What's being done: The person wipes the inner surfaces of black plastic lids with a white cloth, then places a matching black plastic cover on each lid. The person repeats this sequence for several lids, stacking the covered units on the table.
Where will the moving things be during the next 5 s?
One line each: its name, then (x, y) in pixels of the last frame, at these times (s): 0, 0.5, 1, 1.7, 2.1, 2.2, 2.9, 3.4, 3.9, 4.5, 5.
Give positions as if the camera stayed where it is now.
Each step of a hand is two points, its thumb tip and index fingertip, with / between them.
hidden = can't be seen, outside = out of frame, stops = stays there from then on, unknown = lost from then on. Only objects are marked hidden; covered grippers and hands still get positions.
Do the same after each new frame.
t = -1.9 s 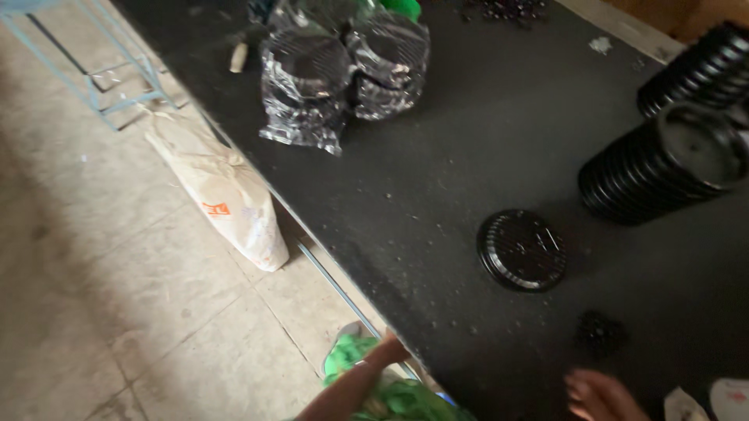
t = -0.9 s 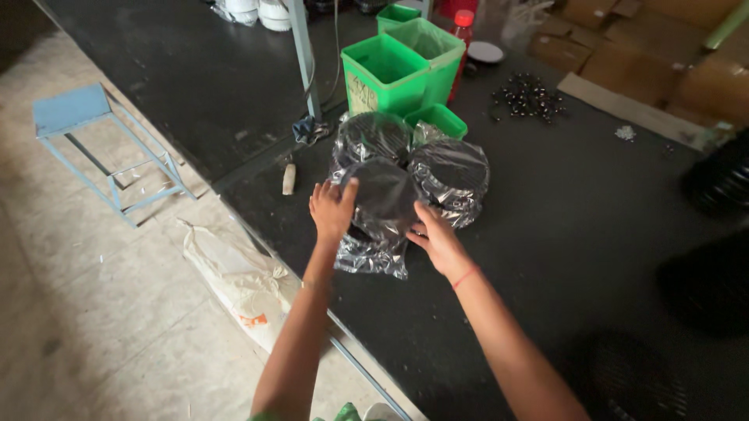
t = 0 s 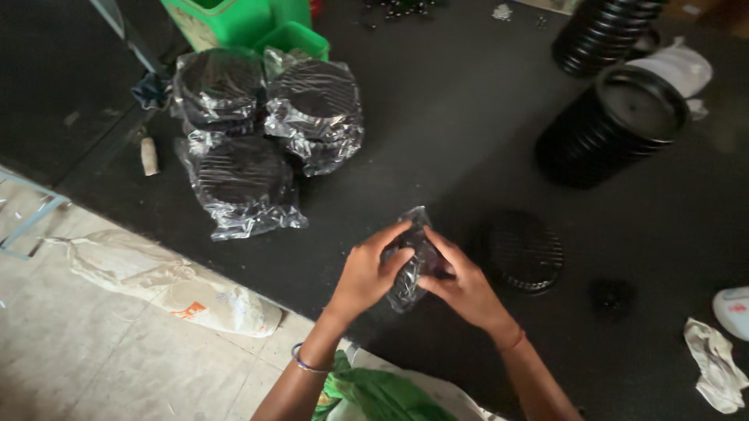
black ribbed round plastic cover: (407, 260) (408, 260) (406, 258) (420, 283) (405, 281) (407, 286) (411, 254) (423, 197) stops
clear plastic wrapper bag: (407, 257) (407, 258) (406, 257) (423, 279) (400, 276) (416, 285) (338, 292) (383, 316) (379, 384) hidden hidden
left hand: (411, 255)/(405, 221) (405, 259)/(403, 251) (369, 241)/(368, 238) (396, 242)/(391, 243) (458, 303)/(451, 297) (447, 314)/(443, 303) (266, 259)/(269, 261) (356, 304)/(356, 292) (377, 407)/(385, 388) outside/(290, 398) (218, 222)/(195, 218)
right hand: (418, 283)/(424, 230) (424, 261)/(422, 251) (453, 251)/(446, 240) (465, 268)/(469, 260) (421, 287)/(423, 261) (420, 296)/(426, 262) (429, 262)/(442, 246) (446, 204)/(452, 208) outside/(381, 402) (471, 345)/(492, 325) unknown

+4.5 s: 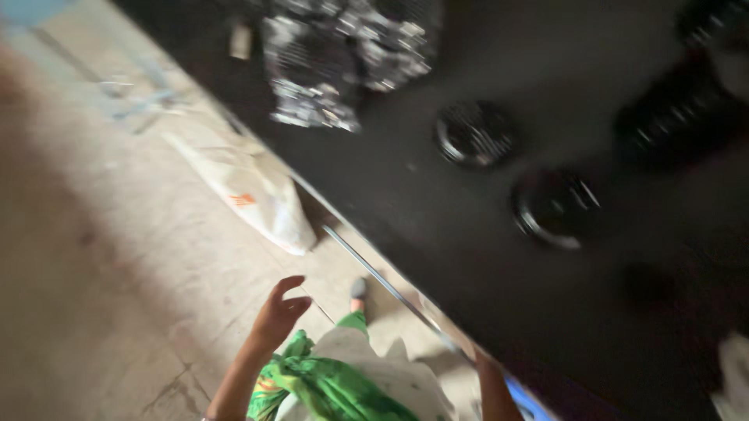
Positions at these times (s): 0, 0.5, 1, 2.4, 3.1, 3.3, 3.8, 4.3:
black ribbed round plastic cover: (312, 58) (312, 58) (321, 68) (438, 185) (435, 195) (421, 185) (428, 194) (433, 219)
clear plastic wrapper bag: (312, 70) (312, 70) (319, 76) (440, 191) (442, 203) (422, 192) (425, 201) (436, 232)
left hand: (308, 302)/(302, 279) (283, 105)/(266, 100) (307, 74)/(304, 77) (428, 202)/(443, 178) (415, 181)/(417, 179) (419, 186)/(423, 183) (437, 206)/(441, 200) (452, 237)/(453, 231)

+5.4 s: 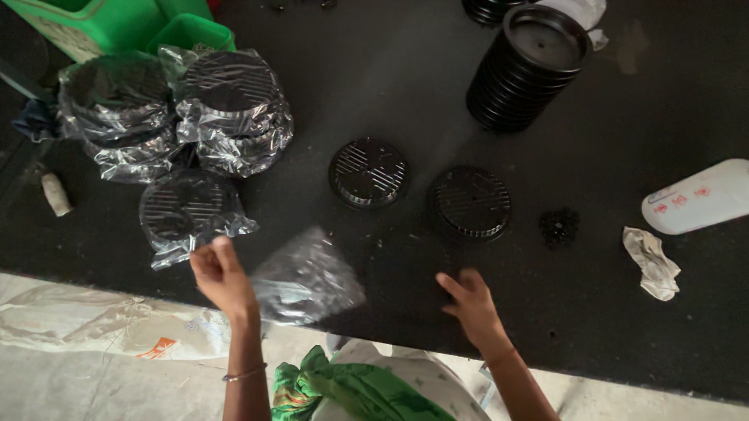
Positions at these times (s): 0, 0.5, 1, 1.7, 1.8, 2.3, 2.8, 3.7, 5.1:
black ribbed round plastic cover: (470, 203) (470, 203) (459, 167) stops
black ribbed round plastic cover: (410, 271) (405, 262) (419, 241) (428, 236) stops
black ribbed round plastic cover: (188, 210) (188, 210) (188, 210) (188, 210) (188, 210) (188, 210) (188, 210) (198, 207) (270, 268)
clear plastic wrapper bag: (307, 281) (386, 312) (398, 303) (345, 389) (349, 397) (448, 343) hidden hidden hidden
clear plastic wrapper bag: (193, 219) (193, 219) (193, 219) (193, 219) (193, 219) (193, 219) (193, 219) (206, 215) (277, 268)
left hand: (228, 241)/(230, 253) (386, 308)/(366, 248) (403, 281)/(374, 240) (304, 359)/(320, 357) (311, 373)/(325, 372) outside outside (174, 199)/(152, 224) (270, 264)/(271, 258)
right hand: (441, 278)/(454, 275) (482, 249)/(491, 245) (463, 198)/(471, 193) (368, 418)/(340, 367) (370, 410)/(339, 385) (451, 338)/(448, 331) (450, 307)/(447, 300) (428, 333)/(427, 326) (292, 273)/(292, 261)

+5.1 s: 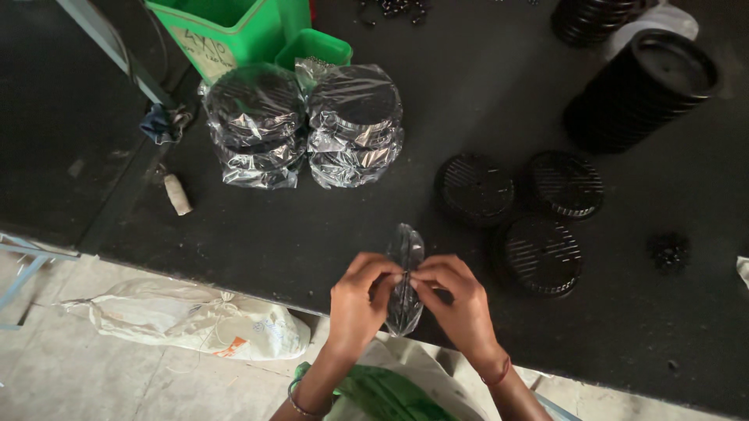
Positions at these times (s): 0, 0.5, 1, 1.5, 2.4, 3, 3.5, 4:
black ribbed round plastic cover: (404, 281) (406, 285) (433, 292) (437, 300) (440, 297) (418, 309) (437, 262) (438, 258)
clear plastic wrapper bag: (404, 281) (408, 285) (432, 289) (435, 294) (436, 290) (418, 300) (363, 286) (344, 307)
left hand: (393, 275)/(395, 270) (359, 268)/(361, 264) (430, 276)/(410, 254) (438, 287)/(443, 281) (486, 315)/(488, 307) (375, 253)/(379, 253) (365, 276)/(336, 232) (314, 314)/(331, 297)
right hand: (414, 286)/(415, 273) (459, 288)/(459, 283) (472, 292)/(478, 275) (464, 319)/(456, 296) (460, 315)/(463, 300) (440, 323)/(456, 294) (453, 276)/(472, 271) (453, 306)/(472, 293)

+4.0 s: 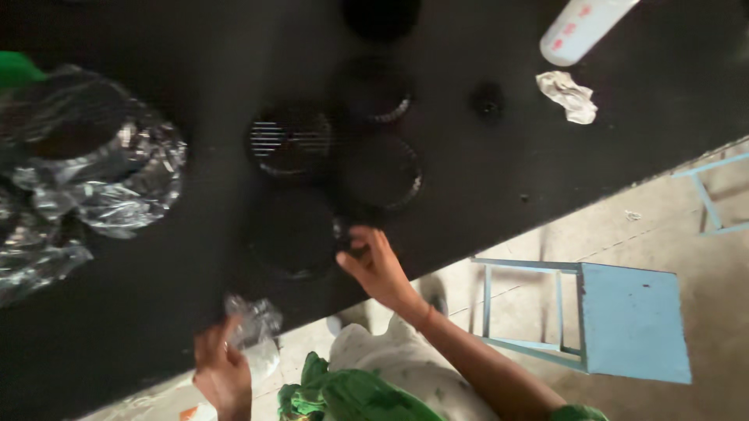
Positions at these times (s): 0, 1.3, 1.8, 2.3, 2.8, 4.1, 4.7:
black ribbed round plastic cover: (377, 171) (377, 171) (377, 171) (440, 174) (485, 165) (477, 174) (477, 174)
black lid with grey inner surface: hidden hidden hidden (376, 179) (378, 197) (369, 200) (369, 201)
white cloth: (568, 96) (568, 96) (568, 96) (568, 96) (568, 96) outside outside
left hand: (228, 348)/(234, 322) (421, 252)/(420, 249) (382, 250)/(367, 234) (433, 214)/(394, 184) (411, 224)/(401, 209) (394, 230)/(387, 220) (396, 227)/(389, 219)
right hand: (343, 260)/(357, 236) (562, 257)/(554, 249) (433, 170)/(430, 160) (463, 156)/(450, 158) (501, 200)/(484, 197) outside outside

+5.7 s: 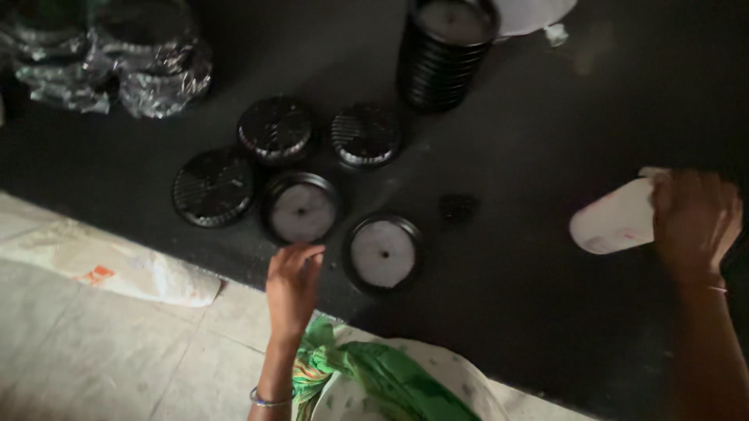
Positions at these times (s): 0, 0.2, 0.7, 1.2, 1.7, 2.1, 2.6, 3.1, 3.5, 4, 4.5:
black ribbed round plastic cover: (383, 253) (383, 253) (386, 254) (387, 259) (387, 261) (392, 258) (391, 254) (401, 258) (404, 256) (391, 247) (407, 253)
white cloth: (653, 174) (692, 158) (415, 220) (418, 233) (405, 243) (392, 302) (431, 246) (355, 229) (363, 220) (336, 264) (352, 297)
left hand: (318, 259)/(317, 249) (339, 276)/(340, 264) (415, 304)/(397, 254) (414, 309)/(399, 257) (416, 317)/(397, 256) (402, 326)/(402, 255) (422, 317)/(419, 271) (417, 314)/(425, 281) (419, 311)/(423, 286) (378, 315)/(382, 306) (385, 228)/(397, 211)
right hand: (674, 179)/(683, 193) (697, 177)/(674, 177) (437, 242)/(424, 220) (445, 262)/(431, 247) (437, 271)/(420, 252) (413, 323)/(405, 306) (436, 268)/(436, 253) (374, 248)/(359, 232) (383, 248)/(367, 236) (364, 278)/(349, 274) (393, 296)/(364, 297)

